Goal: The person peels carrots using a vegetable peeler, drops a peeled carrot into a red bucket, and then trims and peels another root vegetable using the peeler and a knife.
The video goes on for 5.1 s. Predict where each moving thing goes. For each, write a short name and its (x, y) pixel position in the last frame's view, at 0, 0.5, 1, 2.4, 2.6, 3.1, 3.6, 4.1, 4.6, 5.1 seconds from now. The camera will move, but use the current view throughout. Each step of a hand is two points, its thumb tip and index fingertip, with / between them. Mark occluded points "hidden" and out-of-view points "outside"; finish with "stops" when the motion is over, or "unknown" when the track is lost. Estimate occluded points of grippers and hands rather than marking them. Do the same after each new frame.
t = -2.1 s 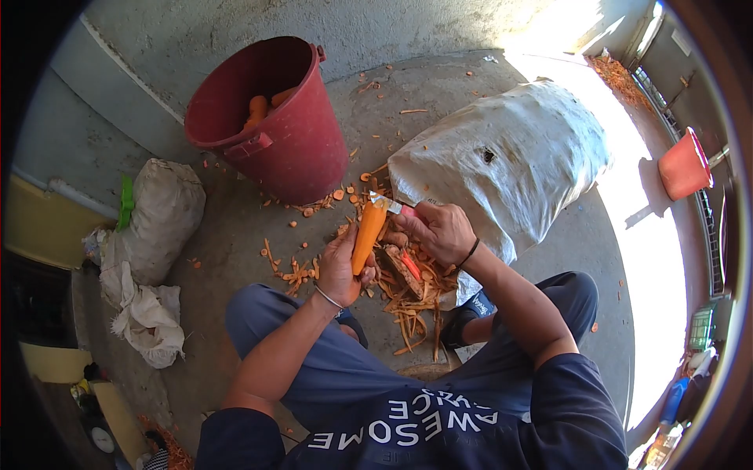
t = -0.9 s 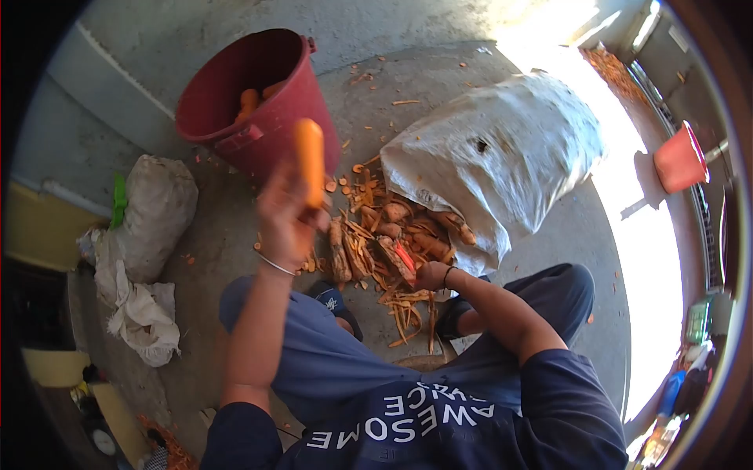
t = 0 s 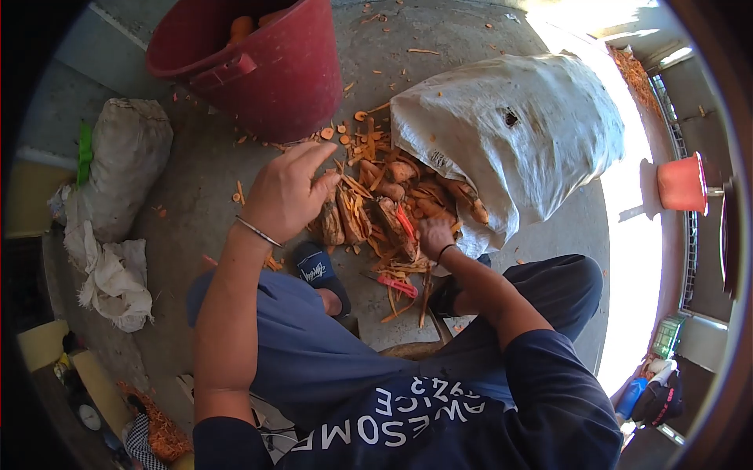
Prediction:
large thick carrot: (432, 210) (425, 231) (418, 216) (287, 129) (308, 140) (301, 146) (316, 157) (337, 165) (345, 173) (338, 154)
orange-red vegetable peeler: (405, 221) (405, 221) (405, 221) (403, 216) (401, 220) (389, 146) (388, 134) (444, 117) (441, 108) (435, 124)
left hand: (333, 178)/(333, 144) (344, 207)/(343, 182) (364, 220)/(357, 202) (258, 114)/(294, 107) (285, 119)/(304, 116) (271, 130)/(297, 126) (282, 158)/(308, 143) (300, 159)/(336, 148) (326, 173)/(353, 161) (316, 163)/(341, 149)
right hand: (420, 238)/(424, 225) (418, 227)/(437, 211) (423, 221)/(411, 224) (398, 219)/(412, 211) (394, 228)/(404, 228) (399, 157)/(389, 142) (389, 146)/(395, 106) (448, 110)/(457, 78) (457, 111)/(454, 102) (450, 128)/(440, 110)

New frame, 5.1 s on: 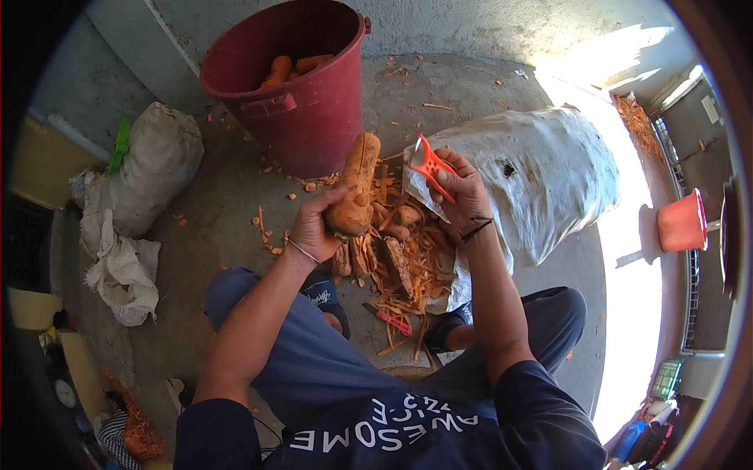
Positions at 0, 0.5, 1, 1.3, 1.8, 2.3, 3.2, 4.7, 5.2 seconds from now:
large thick carrot: (355, 188) (366, 194) (355, 201) (366, 220) (371, 235) (369, 247) (370, 249) (366, 241) (359, 225)
orange-red vegetable peeler: (434, 168) (438, 162) (430, 181) (388, 225) (393, 235) (442, 192) (388, 245) (390, 242) (428, 198)
left hand: (339, 188)/(359, 182) (344, 198)/(372, 180) (336, 185)/(362, 183) (356, 195)/(381, 204) (368, 211)/(390, 221) (358, 223)/(380, 236) (366, 226)/(386, 231) (354, 218)/(374, 225) (337, 209)/(368, 220)
right hand: (443, 170)/(438, 156) (448, 163)/(440, 158) (435, 179)/(435, 174) (392, 226)/(398, 209) (393, 234)/(402, 222) (440, 189)/(451, 188) (390, 243)/(399, 226) (391, 238)/(396, 222) (432, 188)/(442, 185)

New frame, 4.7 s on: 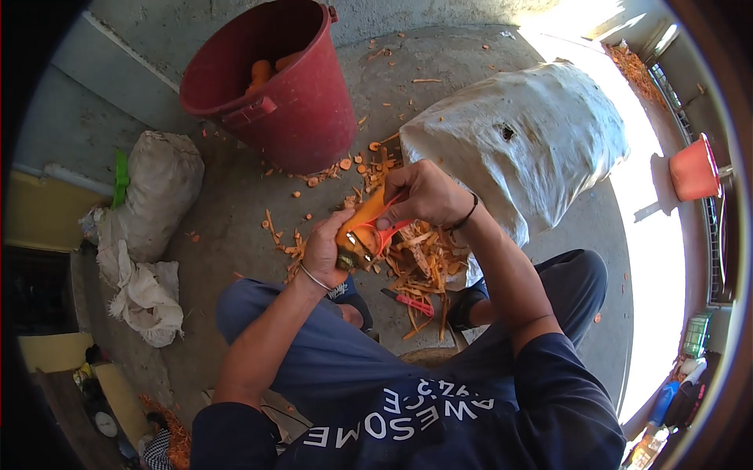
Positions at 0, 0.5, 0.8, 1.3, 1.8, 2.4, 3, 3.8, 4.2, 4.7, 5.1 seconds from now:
large thick carrot: (362, 228) (353, 213) (364, 229) (365, 244) (363, 227) (347, 208) (360, 220) (349, 206) (351, 211) (348, 206) (357, 218)
orange-red vegetable peeler: (384, 226) (418, 174) (403, 209) (395, 225) (420, 188) (378, 218) (409, 200) (398, 191) (377, 222) (408, 186) (373, 229)
left hand: (345, 207)/(369, 210) (328, 201)/(361, 206) (345, 209)/(375, 218) (355, 219)/(385, 231) (335, 208)/(361, 214) (327, 197)/(355, 194) (341, 209)/(359, 209) (327, 198)/(350, 192) (329, 195)/(355, 195) (322, 196)/(356, 198) (337, 206)/(364, 207)
right hand: (382, 221)/(387, 204) (420, 164)/(431, 158) (403, 210)/(411, 192) (398, 230)/(402, 209) (424, 183)/(436, 174) (382, 217)/(394, 205) (406, 202)/(420, 190) (393, 189)/(412, 184) (380, 225)/(394, 211) (407, 185)/(423, 177) (376, 229)/(391, 209)

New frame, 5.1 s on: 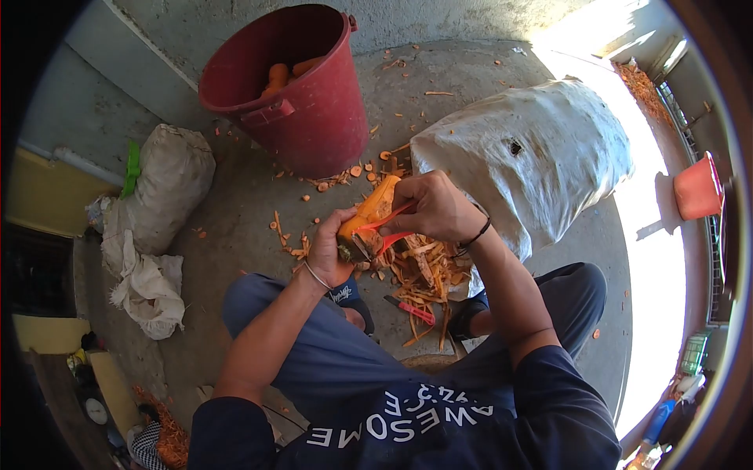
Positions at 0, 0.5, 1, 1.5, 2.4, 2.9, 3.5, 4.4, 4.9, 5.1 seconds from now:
large thick carrot: (368, 221) (363, 215) (370, 223) (369, 209) (370, 214) (376, 221) (384, 232) (383, 227) (380, 227) (384, 234)
orange-red vegetable peeler: (384, 231) (403, 204) (394, 225) (390, 230) (401, 210) (413, 201) (403, 221) (407, 215) (411, 221) (415, 221)
left hand: (350, 208)/(376, 211) (346, 205)/(366, 212) (349, 205)/(380, 216) (345, 202)/(376, 204) (347, 206)/(373, 210) (352, 211)/(379, 212) (370, 221)/(386, 218) (371, 215)/(389, 220) (372, 223)/(386, 218) (378, 229)/(390, 226)
right hand: (387, 231)/(402, 214) (406, 214)/(423, 202) (397, 228)/(413, 210) (394, 233)/(410, 217) (401, 208)/(421, 200) (415, 198)/(437, 190) (409, 220)/(429, 202) (408, 211)/(430, 197) (410, 218)/(431, 201) (413, 217)/(435, 197)

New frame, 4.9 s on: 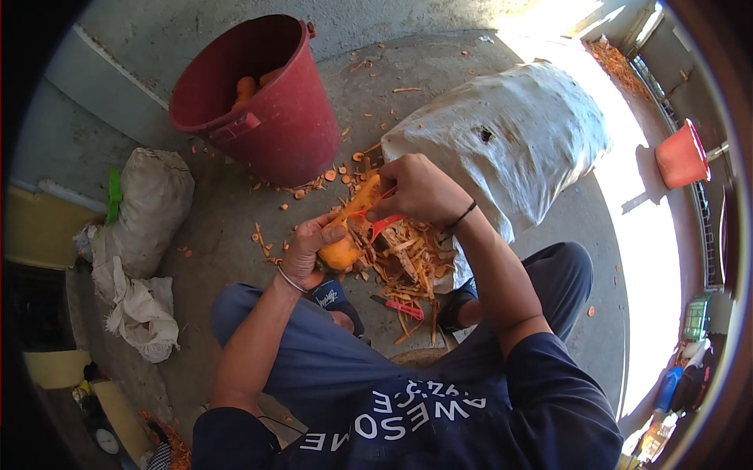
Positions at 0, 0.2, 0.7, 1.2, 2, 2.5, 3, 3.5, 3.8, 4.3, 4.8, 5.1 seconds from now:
large thick carrot: (347, 228) (352, 234) (348, 230) (345, 233) (341, 234) (338, 229) (339, 234) (337, 230) (333, 233) (336, 229) (332, 241) (338, 240)
orange-red vegetable peeler: (375, 219) (381, 218) (400, 192) (383, 203) (379, 205) (371, 214) (380, 202) (368, 215) (365, 216) (385, 175) (355, 232) (387, 195)
left hand: (338, 224)/(354, 218) (344, 229)/(358, 226) (328, 214)/(350, 222) (319, 214)/(344, 222) (317, 222)/(345, 226) (314, 213)/(343, 219) (314, 219)/(347, 225) (311, 213)/(347, 221) (304, 216)/(341, 223) (307, 215)/(345, 224) (312, 219)/(343, 233) (313, 223)/(345, 237)
right hand: (374, 216)/(395, 197) (378, 214)/(398, 192) (400, 184)/(419, 175) (382, 199)/(400, 184) (377, 203)/(395, 187) (371, 210)/(389, 193) (375, 204)/(394, 188) (371, 215)/(389, 197) (365, 211)/(387, 195) (388, 172)/(407, 165) (357, 231)/(374, 208) (388, 192)/(405, 179)

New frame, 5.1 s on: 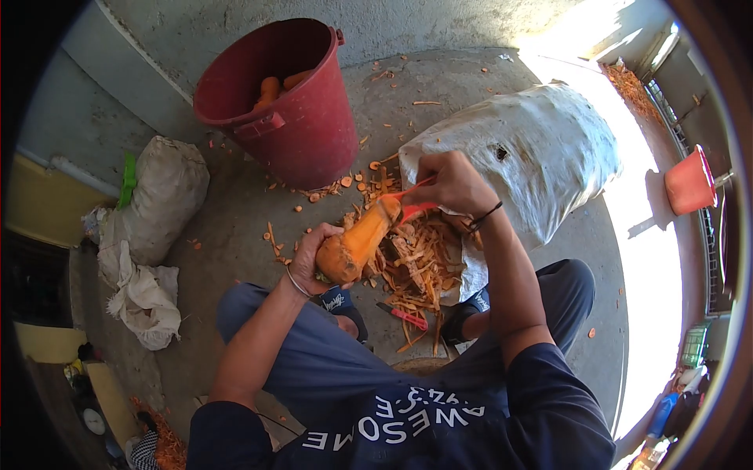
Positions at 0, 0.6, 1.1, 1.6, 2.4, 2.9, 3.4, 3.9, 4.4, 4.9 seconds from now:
large thick carrot: (355, 243) (348, 238) (353, 242) (350, 240) (355, 240) (352, 249) (360, 255) stops
orange-red vegetable peeler: (407, 203) (373, 236) (413, 195) (373, 236) (411, 202) (391, 217) (397, 221) (401, 221) (422, 208) (417, 211)
left hand: (332, 225)/(362, 241) (330, 216)/(361, 229) (327, 225)/(360, 239) (330, 223)/(365, 234) (333, 229)/(364, 244) (331, 231)/(360, 244) (342, 238)/(363, 243) (344, 248)/(361, 248) (339, 243)/(363, 244) (333, 242)/(368, 254)
right hand: (408, 201)/(424, 190) (375, 235)/(392, 216) (414, 191)/(430, 183) (374, 236)/(393, 217) (410, 198)/(429, 190) (388, 214)/(409, 201) (398, 217)/(415, 202) (402, 218)/(414, 202) (422, 206)/(439, 193) (417, 208)/(435, 195)

